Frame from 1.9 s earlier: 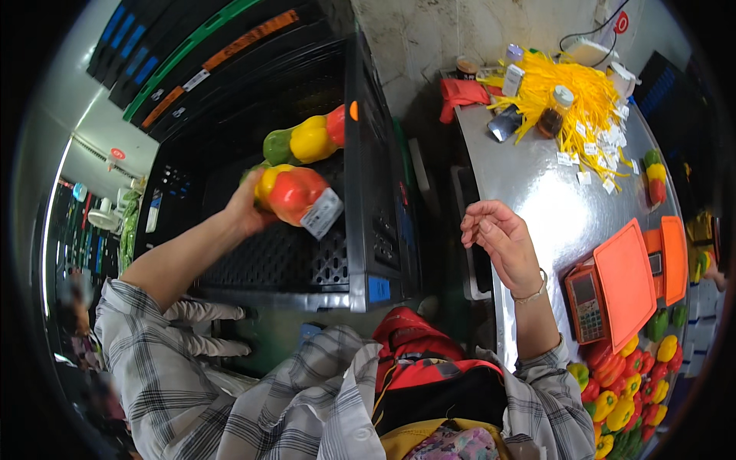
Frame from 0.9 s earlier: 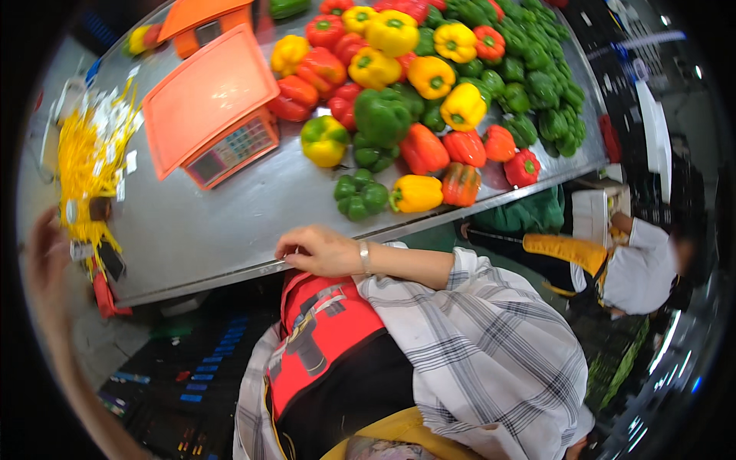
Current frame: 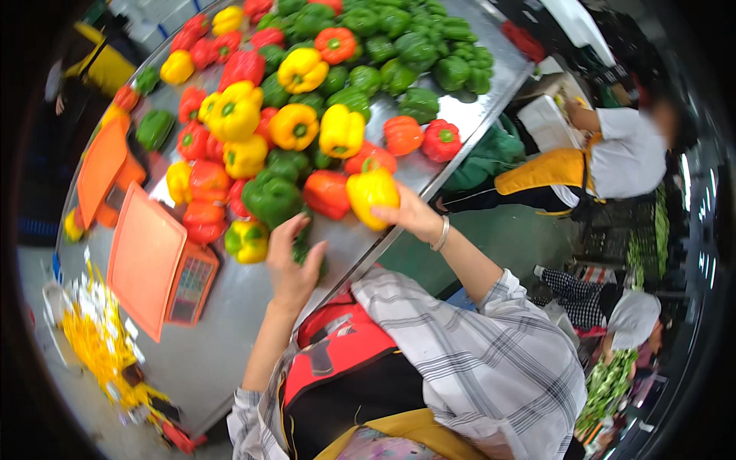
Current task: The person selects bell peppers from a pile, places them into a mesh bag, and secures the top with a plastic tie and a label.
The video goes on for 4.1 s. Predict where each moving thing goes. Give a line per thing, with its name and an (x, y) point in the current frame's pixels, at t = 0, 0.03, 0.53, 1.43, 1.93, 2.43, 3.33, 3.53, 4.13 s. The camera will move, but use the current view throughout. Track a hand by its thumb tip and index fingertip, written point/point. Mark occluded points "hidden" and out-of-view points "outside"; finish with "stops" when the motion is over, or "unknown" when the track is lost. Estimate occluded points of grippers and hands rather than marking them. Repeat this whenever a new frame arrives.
yellow bell pepper: (373, 197) (387, 180) (480, 100) (457, 103) (457, 103) hidden hidden hidden hidden
yellow bell pepper: (342, 131) (342, 131) (342, 131) (313, 201) (121, 274) stops
green bell pepper: hidden hidden (320, 147) (320, 147) (324, 142) (280, 196) (143, 257) stops
orange-red bell pepper: (403, 135) (403, 135) (403, 135) (403, 135) (403, 135) (403, 135) (403, 135) (398, 130) (376, 133)
left hand: (322, 244)/(304, 216) (315, 241)/(298, 215) (249, 131)/(228, 95) (339, 224)/(297, 176) (135, 265)/(109, 279) (245, 251)/(212, 218) (189, 270)/(162, 274) (226, 281)/(209, 274) (292, 301)/(273, 289)
right hand: (372, 214)/(368, 182) (392, 191)/(386, 167) (482, 108)/(482, 107) (337, 224)/(327, 176) (321, 160)/(335, 122) (285, 186)/(280, 170) (358, 176)/(364, 141) (374, 148)/(380, 129) (402, 106)/(386, 105)

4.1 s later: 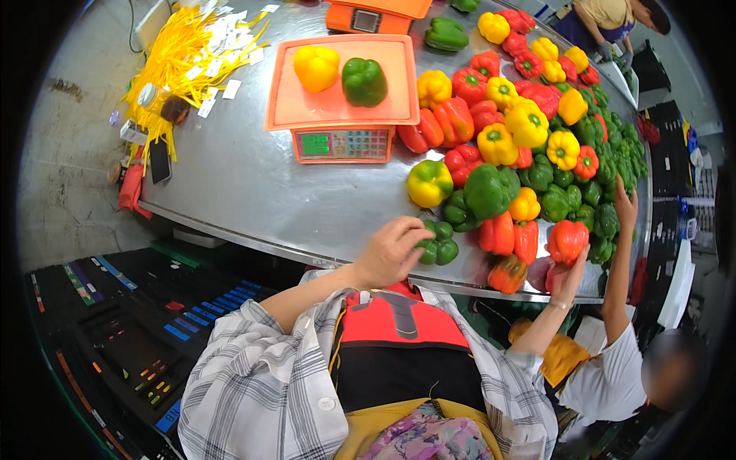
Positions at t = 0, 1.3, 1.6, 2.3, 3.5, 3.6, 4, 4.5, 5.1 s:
orange-red bell pepper: (567, 242) (311, 100) stops
yellow mesh bag with label: hidden hidden (238, 69) (236, 70) (348, 199) (353, 206) (365, 218) (371, 227) (368, 218)
bunch of yellow mesh bags: hidden hidden hidden hidden hidden hidden hidden (194, 35) (168, 21)
left hand: (419, 255)/(431, 237) (231, 85)/(224, 72) (235, 88)/(228, 79) (223, 89)/(223, 87) (286, 167)/(283, 155) (266, 138)/(261, 125) (201, 55)/(196, 47) (188, 44)/(182, 41) (152, 21)/(150, 17)
right hand: (582, 243)/(572, 229) (462, 339)/(464, 331) (454, 313)/(460, 303) (398, 258)/(395, 242) (343, 198)/(346, 197) (352, 205)/(356, 204) (367, 225)/(371, 225) (375, 235)/(380, 232) (373, 228)/(376, 225)

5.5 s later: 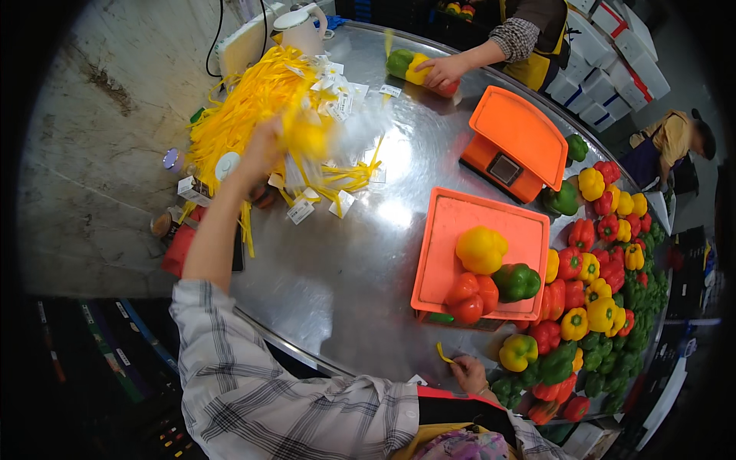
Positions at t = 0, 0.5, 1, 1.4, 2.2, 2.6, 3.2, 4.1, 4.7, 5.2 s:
yellow mesh bag with label: (446, 358) (452, 351) (474, 371) (473, 404) (474, 384) (486, 396) (461, 388) (467, 384) (467, 374) (516, 398)
bunch of yellow mesh bags: (301, 132) (302, 282) (300, 297) stops
left hand: (291, 142)/(298, 124) (291, 279)/(300, 275) (479, 368)/(480, 356) (481, 389)/(472, 391) (464, 367)/(458, 377) (370, 308)/(359, 299) (350, 303)/(345, 295) (466, 373)/(465, 372) (460, 372)/(466, 356) (530, 389)/(521, 383)
right hand: (452, 366)/(454, 362) (457, 357)/(453, 357) (475, 373)/(470, 369) (481, 386)/(471, 373) (488, 378)/(483, 376) (499, 361)/(493, 364) (470, 362)/(466, 364) (497, 385)/(488, 376) (564, 440)/(557, 411) (547, 405)/(540, 387)

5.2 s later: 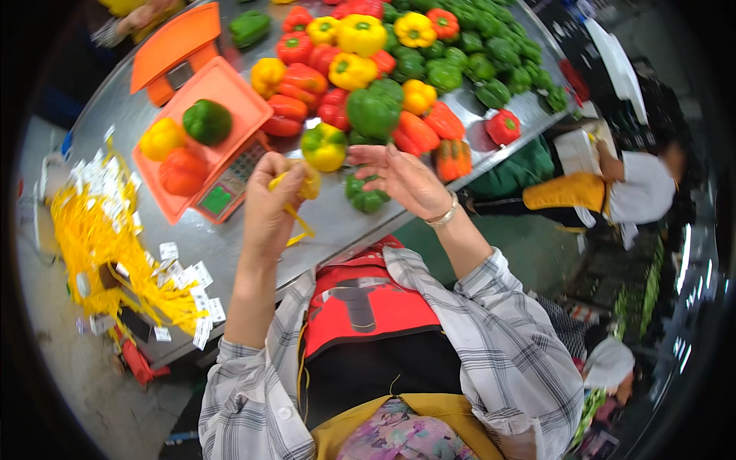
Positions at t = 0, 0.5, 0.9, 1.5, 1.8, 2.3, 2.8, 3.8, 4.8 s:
yellow mesh bag with label: (299, 190) (261, 190) (259, 188) (274, 192) (236, 196) (264, 194) (270, 195) (250, 193) (243, 203)
left hand: (296, 168)/(283, 174) (239, 224)/(254, 203) (224, 203)/(243, 186) (241, 200)/(242, 206) (196, 199)/(200, 204) (250, 228)/(254, 223) (268, 236)/(270, 225) (231, 204)/(240, 187) (227, 224)/(245, 202)
right hand: (386, 158)/(361, 152) (271, 140)/(267, 149) (249, 156)/(247, 160) (258, 138)/(256, 147) (251, 177)/(251, 185) (261, 131)/(256, 150) (273, 114)/(263, 130) (251, 131)/(248, 154) (237, 172)/(235, 179)

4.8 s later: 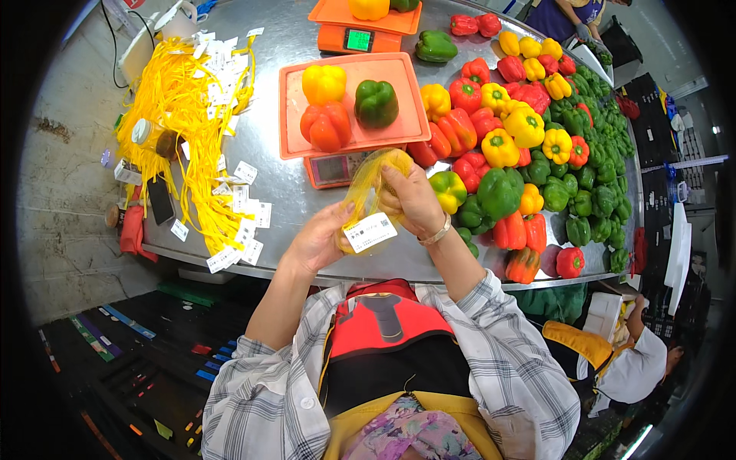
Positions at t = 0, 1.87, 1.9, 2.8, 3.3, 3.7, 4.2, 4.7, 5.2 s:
yellow bell pepper: (323, 84) (332, 102) (333, 103) (363, 79) (384, 108) (356, 78) (373, 75) (379, 92) (392, 115)
green bell pepper: (376, 103) (376, 103) (376, 103) (376, 103) hidden hidden hidden (385, 82) (389, 90)
orange-red bell pepper: (325, 127) (334, 71) (335, 74) (366, 27) (397, 63) (397, 83) (395, 104) (385, 129) (406, 166)
yellow mesh bag with label: (370, 193) (330, 85) (332, 87) (365, 48) (391, 78) (389, 85) (391, 100) (385, 120) (397, 138)
left hand: (345, 200)/(368, 192) (300, 67)/(305, 68) (300, 69)/(306, 69) (325, 36)/(336, 37) (360, 59)/(364, 60) (349, 63)/(354, 67) (357, 72)/(362, 77) (362, 75)/(370, 82) (367, 72)/(370, 79)
right hand: (384, 165)/(377, 169) (340, 62)/(337, 67) (340, 62)/(336, 68) (363, 13)/(353, 24) (401, 70)/(401, 70) (407, 65)/(406, 63) (406, 72)/(405, 75) (405, 83)/(404, 88) (413, 74)/(412, 80)

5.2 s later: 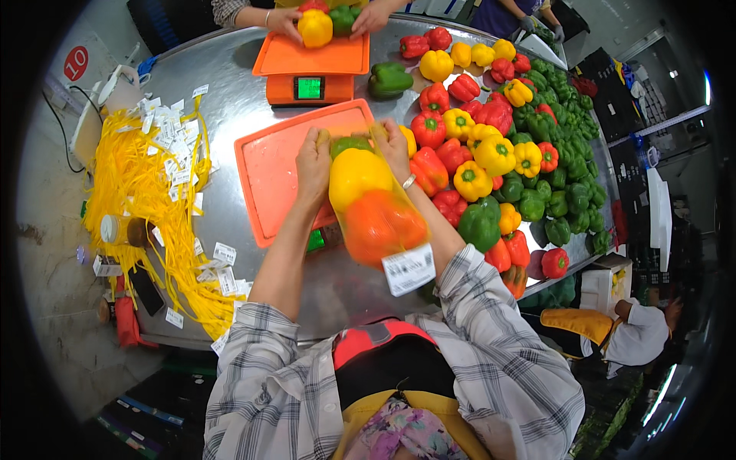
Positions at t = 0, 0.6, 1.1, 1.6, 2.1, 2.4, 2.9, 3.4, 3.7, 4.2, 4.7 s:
yellow bell pepper: (359, 176) (430, 355) (437, 409) (445, 396) (396, 350) (377, 319) (382, 313) (387, 307) (390, 304) (381, 308) (389, 322)
green bell pepper: (351, 147) (415, 262) (425, 352) (430, 360) (401, 322) (386, 291) (380, 254) (380, 270) (374, 269) (372, 274) (395, 288)
orange-red bell pepper: (383, 228) (459, 385) (450, 420) (452, 402) (390, 351) (364, 326) hidden hidden hidden hidden hidden
yellow mesh bag with label: (368, 198) (433, 317) (438, 381) (444, 375) (413, 322) (387, 298) (391, 248) (383, 273) (378, 278) (375, 282) (392, 296)
left hand: (325, 134)/(329, 141) (331, 272)/(345, 250) (371, 374)/(369, 367) (405, 349)/(410, 348) (411, 302)/(404, 301) (388, 265)/(382, 246) (398, 273)/(348, 234) (409, 290)/(364, 239) (401, 281)/(356, 266) (401, 290)/(342, 261) (390, 256)/(387, 246)
right hand: (372, 125)/(372, 130) (529, 207)/(532, 195) (487, 347)/(490, 325) (453, 393)/(461, 357) (416, 333)/(397, 278) (378, 257)/(371, 254) (410, 219)/(389, 234) (417, 211)/(400, 241) (409, 199)/(393, 227) (377, 201)/(371, 236) (403, 168)/(403, 215)

